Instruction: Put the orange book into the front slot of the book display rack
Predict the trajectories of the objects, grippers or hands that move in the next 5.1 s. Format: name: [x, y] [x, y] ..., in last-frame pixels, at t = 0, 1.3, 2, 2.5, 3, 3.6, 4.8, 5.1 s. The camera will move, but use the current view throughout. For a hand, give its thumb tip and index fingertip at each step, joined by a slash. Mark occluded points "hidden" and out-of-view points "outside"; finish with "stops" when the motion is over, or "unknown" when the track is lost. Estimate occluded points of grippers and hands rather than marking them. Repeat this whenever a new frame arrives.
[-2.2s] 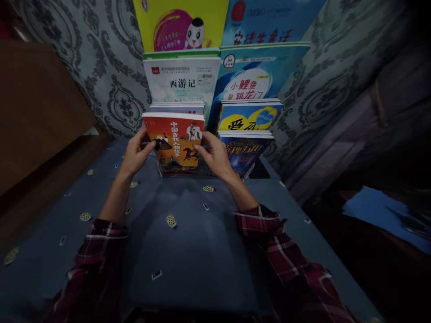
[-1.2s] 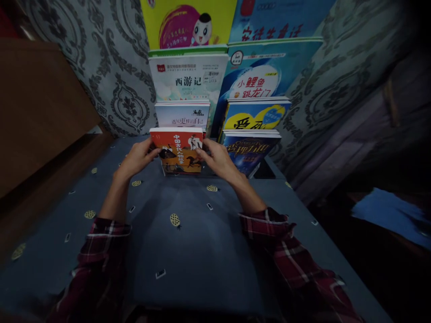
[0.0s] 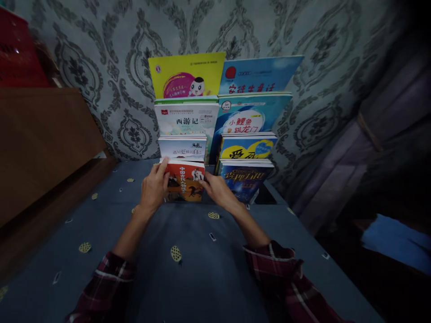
left hand: [167, 173]/[169, 158] [166, 178]/[167, 169] [166, 179]/[167, 167] [167, 177]/[168, 167] [166, 179]/[167, 167] [160, 188]/[164, 186] [167, 177]/[166, 160] [168, 177]/[166, 159]
right hand: [200, 180]/[198, 179] [200, 180]/[203, 180] [201, 180]/[203, 180] [201, 180]/[204, 180] [202, 180]/[204, 180] [200, 192]/[203, 187] [197, 175]/[210, 159] [195, 173]/[202, 158]

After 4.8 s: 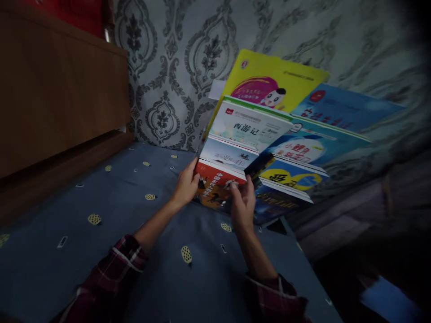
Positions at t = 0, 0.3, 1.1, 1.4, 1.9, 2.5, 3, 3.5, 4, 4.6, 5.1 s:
left hand: [198, 175]/[200, 157] [198, 175]/[202, 157] [203, 169]/[202, 155] [212, 153]/[206, 139] [218, 142]/[214, 132] [217, 141]/[213, 131] [221, 122]/[217, 112] [201, 121]/[201, 117] [192, 185]/[191, 173] [193, 193]/[191, 178] [201, 188]/[193, 171]
right hand: [233, 184]/[247, 172] [232, 182]/[240, 168] [237, 178]/[240, 167] [245, 167]/[249, 161] [251, 160]/[255, 153] [248, 161]/[256, 153] [304, 125]/[304, 111] [283, 171]/[282, 147] [228, 217]/[226, 203] [216, 215]/[222, 196] [225, 209]/[231, 191]

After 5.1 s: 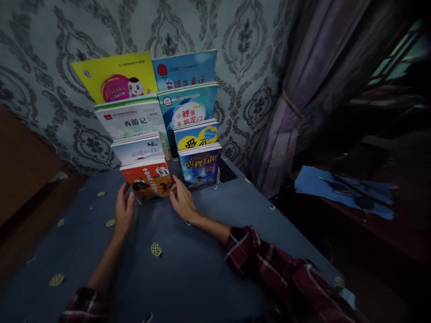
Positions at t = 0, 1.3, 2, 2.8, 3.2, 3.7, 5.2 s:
black smartphone: [227, 172] [227, 172] [227, 172] [226, 172] [225, 173] [225, 177] [235, 186]
left hand: [132, 191]/[128, 180] [131, 176]/[125, 164] [135, 193]/[128, 184] [159, 223]/[165, 215] [164, 226]/[168, 216] [165, 229]/[168, 217] [184, 232]/[188, 225]
right hand: [172, 192]/[170, 175] [164, 183]/[166, 161] [209, 195]/[203, 197] [222, 177]/[237, 166] [221, 178]/[232, 168] [217, 179]/[230, 171] [238, 192]/[252, 184]

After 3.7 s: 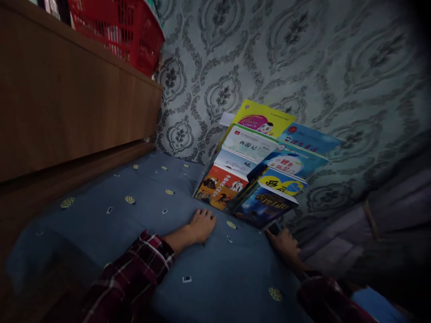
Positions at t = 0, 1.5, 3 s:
black smartphone: [274, 230] [288, 244] [268, 282]
left hand: [207, 228]/[213, 221] [229, 243]/[233, 241] [254, 212]/[244, 194]
right hand: [266, 226]/[281, 229] [291, 251]/[307, 256] [284, 215]/[286, 207]

